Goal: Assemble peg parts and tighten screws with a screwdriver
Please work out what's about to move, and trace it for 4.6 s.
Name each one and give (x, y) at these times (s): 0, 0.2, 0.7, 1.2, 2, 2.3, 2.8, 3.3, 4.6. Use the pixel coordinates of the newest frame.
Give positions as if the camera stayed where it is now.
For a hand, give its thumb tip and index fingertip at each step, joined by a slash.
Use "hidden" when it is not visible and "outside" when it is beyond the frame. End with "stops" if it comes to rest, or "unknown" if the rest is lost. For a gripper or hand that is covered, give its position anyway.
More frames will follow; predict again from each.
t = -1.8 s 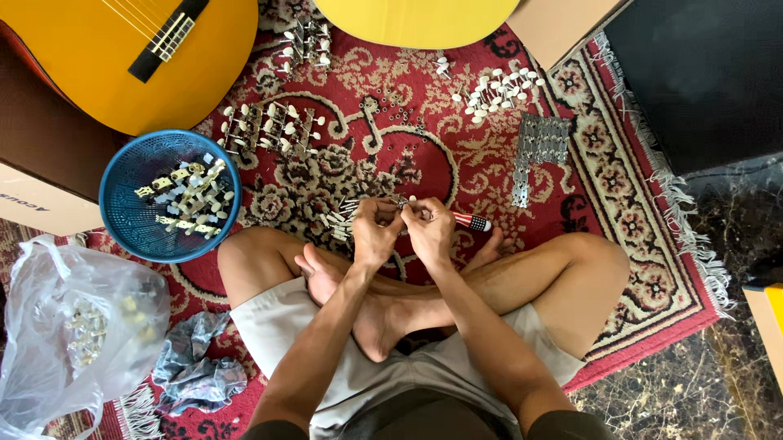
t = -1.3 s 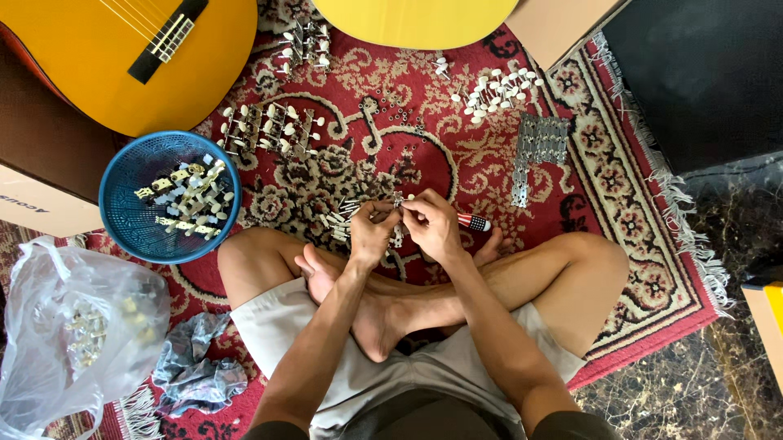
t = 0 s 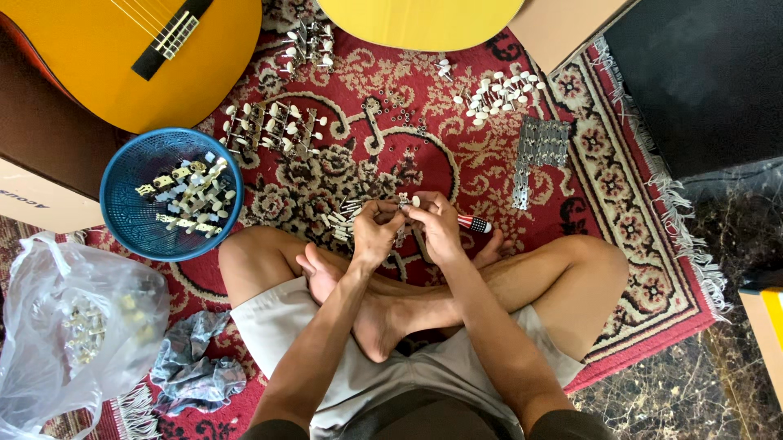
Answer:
flag-patterned screwdriver: (467, 221) (467, 221) (467, 221) (467, 221) (458, 208) (442, 219) (431, 221) (429, 220) (424, 221)
right hand: (405, 208)/(415, 196) (403, 208)/(414, 196) (407, 209)/(414, 195) (410, 205)/(412, 194) (461, 220)/(461, 204) (438, 224)/(435, 209) (428, 224)/(430, 214) (429, 225)/(430, 214) (426, 230)/(434, 219)

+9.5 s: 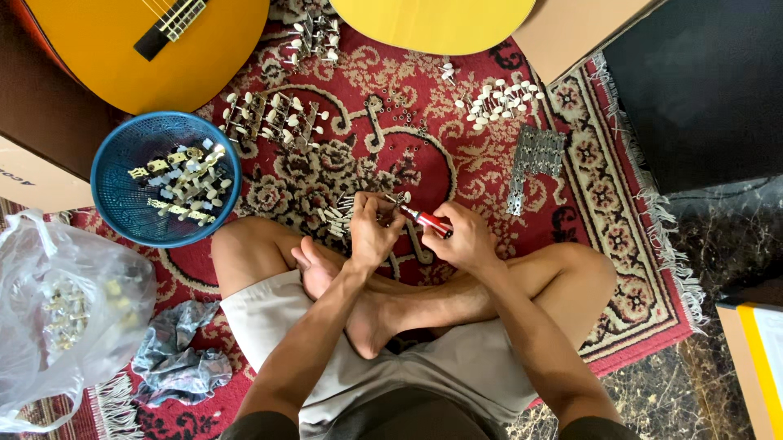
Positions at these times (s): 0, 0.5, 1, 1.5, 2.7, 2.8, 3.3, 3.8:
left hand: (392, 212)/(387, 210) (394, 212)/(388, 210) (394, 211)/(389, 209) (394, 212)/(389, 209) (394, 211)/(389, 207) (395, 209)/(391, 200) (396, 205)/(403, 189) (391, 206)/(397, 192)
right hand: (425, 229)/(436, 218) (425, 231)/(436, 222) (425, 234)/(438, 217) (428, 230)/(437, 220) (424, 233)/(434, 219) (423, 230)/(429, 218) (419, 227)/(408, 207) (410, 225)/(400, 206)

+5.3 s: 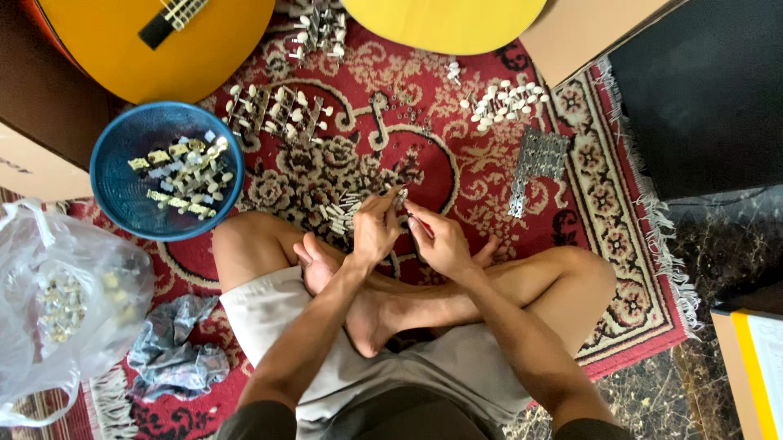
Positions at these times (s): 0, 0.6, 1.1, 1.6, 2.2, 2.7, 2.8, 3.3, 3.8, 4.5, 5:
flag-patterned screwdriver: (426, 226) (445, 196) (448, 202) stops
metal tuner plate assembly: (396, 207) (373, 196) (374, 190) (392, 187) (409, 196) (408, 201) (409, 202) (409, 203) (405, 200) (407, 201) (398, 197)
left hand: (390, 200)/(400, 186) (375, 189)/(378, 184) (379, 183)/(383, 180) (396, 195)/(386, 172) (405, 205)/(406, 197) (412, 206)/(413, 199) (412, 207)/(414, 200) (410, 210)/(413, 204) (398, 211)/(402, 208) (403, 219)/(403, 214) (392, 208)/(401, 210)
right hand: (412, 218)/(401, 203) (437, 201)/(441, 193) (464, 124)/(469, 121) (459, 110)/(460, 101) (417, 204)/(419, 197) (420, 204)/(417, 200) (421, 204)/(417, 200) (422, 203)/(415, 203) (408, 210)/(415, 206) (405, 210)/(414, 212) (428, 205)/(428, 213)

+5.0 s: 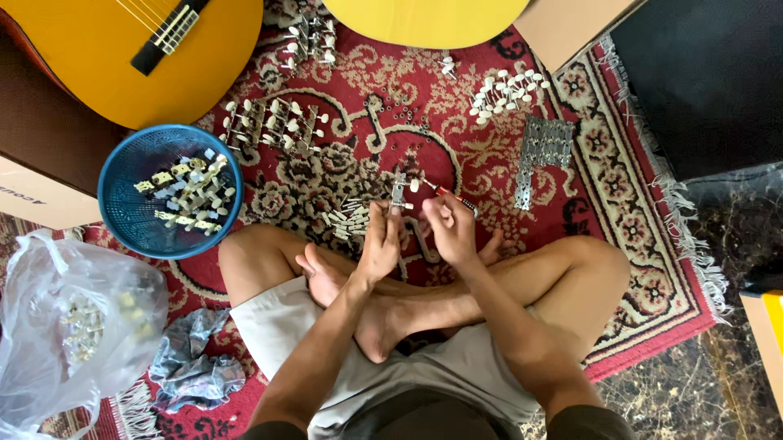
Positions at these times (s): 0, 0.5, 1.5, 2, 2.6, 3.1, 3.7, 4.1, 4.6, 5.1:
metal tuner plate assembly: (396, 199) (406, 202) (346, 174) (328, 170) (306, 169) (357, 174) (389, 193) (390, 195) (365, 187) (368, 182)
tuning key with white knob: (420, 208) (419, 213) (358, 179) (341, 175) (319, 171) (365, 171) (398, 191) (399, 193) (374, 180) (377, 179)
left hand: (392, 211)/(401, 211) (407, 208)/(412, 213) (344, 186)/(353, 186) (329, 182)/(339, 183) (308, 182)/(309, 176) (356, 183)/(351, 172) (391, 203)/(389, 186) (394, 204)/(391, 191) (368, 192)/(363, 186) (372, 190)/(367, 185)
right hand: (428, 205)/(428, 213) (414, 209)/(415, 215) (458, 167)/(456, 170) (424, 128)/(424, 123) (342, 200)/(346, 196) (366, 183)/(369, 174) (394, 195)/(394, 194) (400, 198)/(394, 193) (415, 136)/(416, 131) (386, 110)/(383, 107)

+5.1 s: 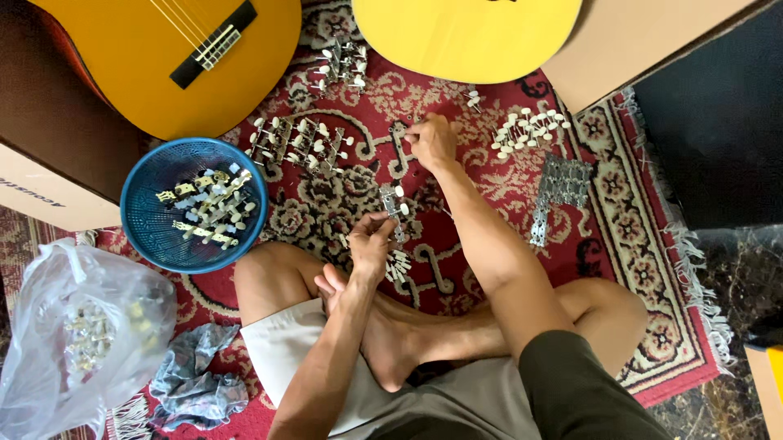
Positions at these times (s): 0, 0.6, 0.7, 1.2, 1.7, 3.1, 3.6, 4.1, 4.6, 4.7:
metal tuner plate assembly: (393, 211) (392, 211) (392, 213) (397, 217) (414, 221) (405, 219) (411, 225) (420, 231) stops
tuning key with white knob: (403, 209) (402, 205) (402, 207) (409, 212) (425, 218) (416, 218) (421, 219) (431, 225) stops
left hand: (396, 219)/(391, 214) (393, 216)/(387, 210) (394, 217)/(388, 210) (402, 223)/(396, 216) (412, 232)/(409, 224) (412, 231)/(404, 219) (413, 231)/(406, 220) (426, 237)/(419, 225) stops
right hand: (411, 138)/(409, 135) (429, 221)/(427, 217) (434, 226)/(433, 222) (438, 219)/(438, 213) (414, 231)/(418, 224) (446, 229)/(445, 224) (432, 227)/(433, 223) (426, 237)/(428, 229) (425, 238)/(425, 232) (426, 237)/(423, 233)

